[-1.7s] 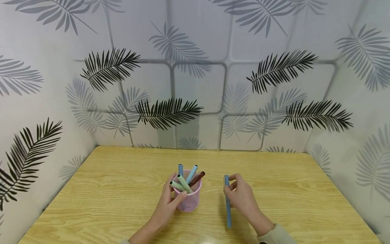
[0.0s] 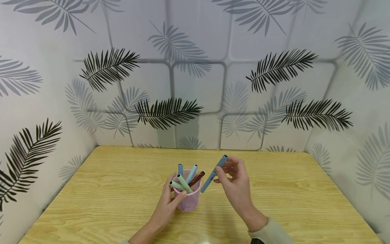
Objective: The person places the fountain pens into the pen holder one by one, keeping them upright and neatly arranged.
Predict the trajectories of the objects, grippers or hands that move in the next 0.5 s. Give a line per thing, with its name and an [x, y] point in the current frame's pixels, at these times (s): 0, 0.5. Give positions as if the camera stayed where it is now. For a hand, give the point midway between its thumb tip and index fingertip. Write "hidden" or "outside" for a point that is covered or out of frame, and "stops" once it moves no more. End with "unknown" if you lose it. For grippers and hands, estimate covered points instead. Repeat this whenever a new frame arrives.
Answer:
blue fountain pen: [214, 174] [205, 176]
right hand: [219, 160] [213, 164]

